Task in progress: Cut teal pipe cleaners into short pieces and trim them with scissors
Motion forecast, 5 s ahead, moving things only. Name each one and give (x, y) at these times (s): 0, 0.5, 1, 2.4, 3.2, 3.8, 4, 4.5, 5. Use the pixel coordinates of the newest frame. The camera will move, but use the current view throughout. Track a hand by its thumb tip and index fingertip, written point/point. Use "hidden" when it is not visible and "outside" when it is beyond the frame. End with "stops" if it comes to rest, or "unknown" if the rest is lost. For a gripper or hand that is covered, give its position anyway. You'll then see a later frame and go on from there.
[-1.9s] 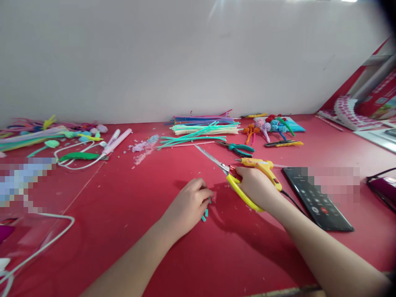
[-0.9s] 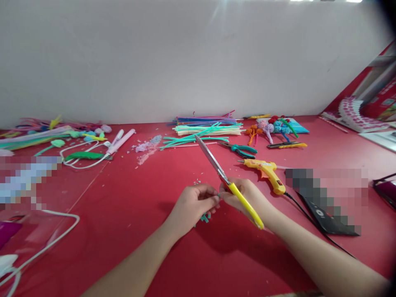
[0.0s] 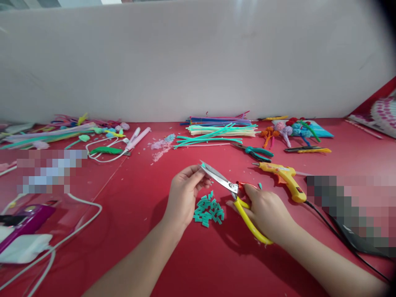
yellow-handled scissors: (236, 192) (236, 192) (236, 192) (243, 184) (237, 192) (237, 193) (238, 192) (251, 177) (245, 184)
short teal pipe cleaner piece: (203, 166) (203, 167) (202, 166) (230, 192) (203, 166) (201, 166) (203, 166) (232, 190) (233, 196)
left hand: (205, 172)/(207, 171) (204, 173)/(207, 172) (204, 173)/(207, 171) (232, 195)/(231, 199) (205, 173)/(206, 172) (204, 172)/(206, 170) (205, 172)/(206, 172) (232, 192)/(235, 199) (234, 201)/(235, 208)
right hand: (236, 201)/(249, 203) (236, 201)/(248, 202) (236, 201)/(248, 202) (238, 194)/(247, 196) (236, 201)/(250, 204) (237, 201)/(249, 203) (238, 199)/(251, 203) (240, 189)/(241, 196) (240, 199)/(243, 202)

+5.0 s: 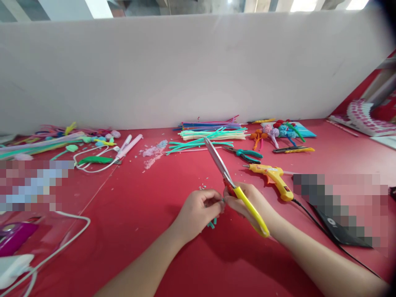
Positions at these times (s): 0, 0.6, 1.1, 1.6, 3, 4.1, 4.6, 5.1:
yellow-handled scissors: (235, 186) (234, 184) (234, 188) (229, 195) (241, 180) (228, 195) stops
short teal pipe cleaner piece: (223, 200) (225, 198) (210, 183) (195, 174) (218, 187) (194, 173) stops
left hand: (224, 204)/(225, 211) (218, 195)/(222, 197) (212, 188)/(211, 189) (197, 180)/(199, 179) (216, 190)/(220, 195) (195, 179)/(198, 177) stops
right hand: (231, 202)/(233, 205) (231, 197)/(233, 200) (230, 198)/(239, 199) (227, 205)/(240, 205) (231, 191)/(232, 195) (228, 204)/(240, 203) stops

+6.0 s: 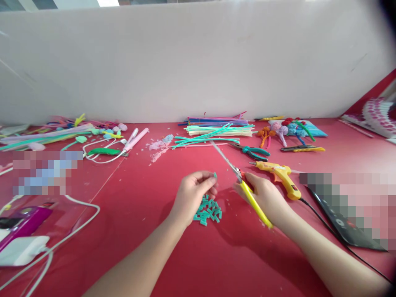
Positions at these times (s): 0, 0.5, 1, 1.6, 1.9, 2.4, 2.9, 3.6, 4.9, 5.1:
yellow-handled scissors: (241, 181) (250, 176) (253, 177) (247, 178) (240, 187) (240, 188) (238, 189) (235, 192) stops
short teal pipe cleaner piece: hidden hidden hidden (212, 192) (229, 197) (231, 199) (229, 192) (203, 166) stops
left hand: (215, 179)/(216, 181) (227, 193)/(228, 196) (216, 192)/(220, 195) (208, 193)/(209, 196) (224, 198)/(225, 202) (231, 202)/(231, 206) (228, 195)/(228, 198) (204, 172)/(205, 170) stops
right hand: (238, 187)/(245, 191) (247, 182)/(250, 187) (258, 180)/(264, 184) (254, 184)/(256, 186) (240, 195)/(243, 200) (238, 200)/(241, 203) (234, 199)/(242, 202) (233, 199)/(246, 199) (233, 200)/(249, 203) (233, 200)/(248, 202)

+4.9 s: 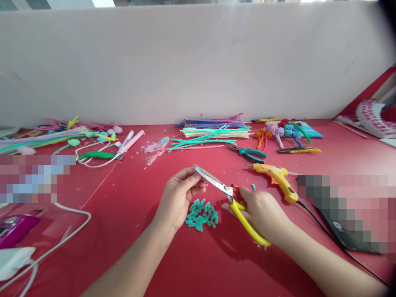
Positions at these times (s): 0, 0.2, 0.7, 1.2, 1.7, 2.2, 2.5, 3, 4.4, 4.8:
yellow-handled scissors: (232, 196) (232, 196) (239, 183) (242, 184) (234, 194) (231, 197) (231, 197) (231, 197) (245, 188) (242, 192)
short teal pipe cleaner piece: (197, 170) (196, 169) (212, 180) (227, 199) (200, 172) (195, 169) (194, 168) (194, 168) (222, 194) (228, 200)
left hand: (201, 177)/(202, 172) (199, 176)/(202, 173) (211, 184)/(214, 185) (227, 200)/(228, 205) (202, 177)/(203, 177) (196, 175)/(199, 175) (196, 175)/(198, 174) (195, 175)/(197, 174) (220, 192)/(223, 199) (229, 207)/(230, 211)
right hand: (229, 205)/(246, 207) (230, 204)/(245, 206) (232, 191)/(240, 196) (232, 197)/(237, 203) (231, 203)/(245, 203) (229, 204)/(243, 205) (229, 204)/(243, 206) (229, 203)/(241, 205) (234, 195)/(236, 198) (234, 201)/(237, 206)

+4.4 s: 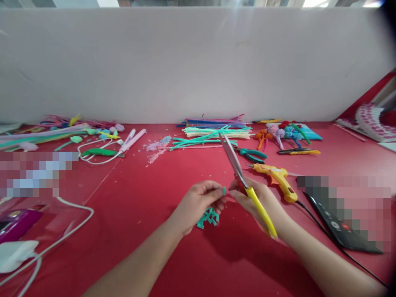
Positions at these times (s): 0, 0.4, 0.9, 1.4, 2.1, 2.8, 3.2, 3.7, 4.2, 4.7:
yellow-handled scissors: (246, 186) (243, 191) (236, 193) (233, 195) (233, 195) (244, 186) (247, 186) (237, 191) (233, 196) (233, 196)
short teal pipe cleaner piece: (224, 191) (229, 198) (203, 170) (199, 168) (198, 168) (212, 176) (231, 196) (209, 175) (199, 168) (197, 168)
left hand: (222, 190)/(225, 197) (231, 205)/(231, 208) (206, 177)/(207, 176) (200, 175)/(203, 175) (200, 174)/(202, 175) (214, 181)/(217, 184) (231, 199)/(231, 205) (211, 180)/(211, 181) (201, 175)/(203, 175) (201, 175)/(203, 174)
right hand: (236, 193)/(237, 196) (236, 199)/(238, 204) (233, 201)/(246, 202) (231, 203)/(245, 204) (231, 202)/(245, 205) (235, 191)/(238, 193) (236, 197)/(238, 200) (235, 199)/(247, 200) (230, 203)/(244, 204) (231, 201)/(244, 204)

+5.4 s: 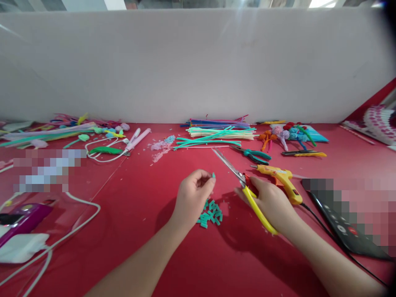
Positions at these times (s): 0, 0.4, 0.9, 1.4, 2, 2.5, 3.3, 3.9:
yellow-handled scissors: (244, 185) (250, 182) (251, 184) (236, 196) (235, 198) (235, 198) (246, 186) (256, 184)
short teal pipe cleaner piece: (213, 176) (234, 196) (232, 194) (205, 168) (203, 167) (203, 168) (232, 192) hidden
left hand: (215, 180)/(215, 183) (229, 201)/(233, 204) (231, 198)/(231, 200) (206, 175)/(206, 173) (204, 174)/(206, 173) (205, 173)/(206, 171) (231, 195)/(231, 200) (210, 185)/(213, 185)
right hand: (241, 192)/(250, 195) (240, 194)/(243, 200) (239, 194)/(241, 197) (234, 203)/(246, 206) (232, 204)/(244, 208) (231, 203)/(246, 209) (239, 193)/(240, 197) (260, 187)/(268, 193)

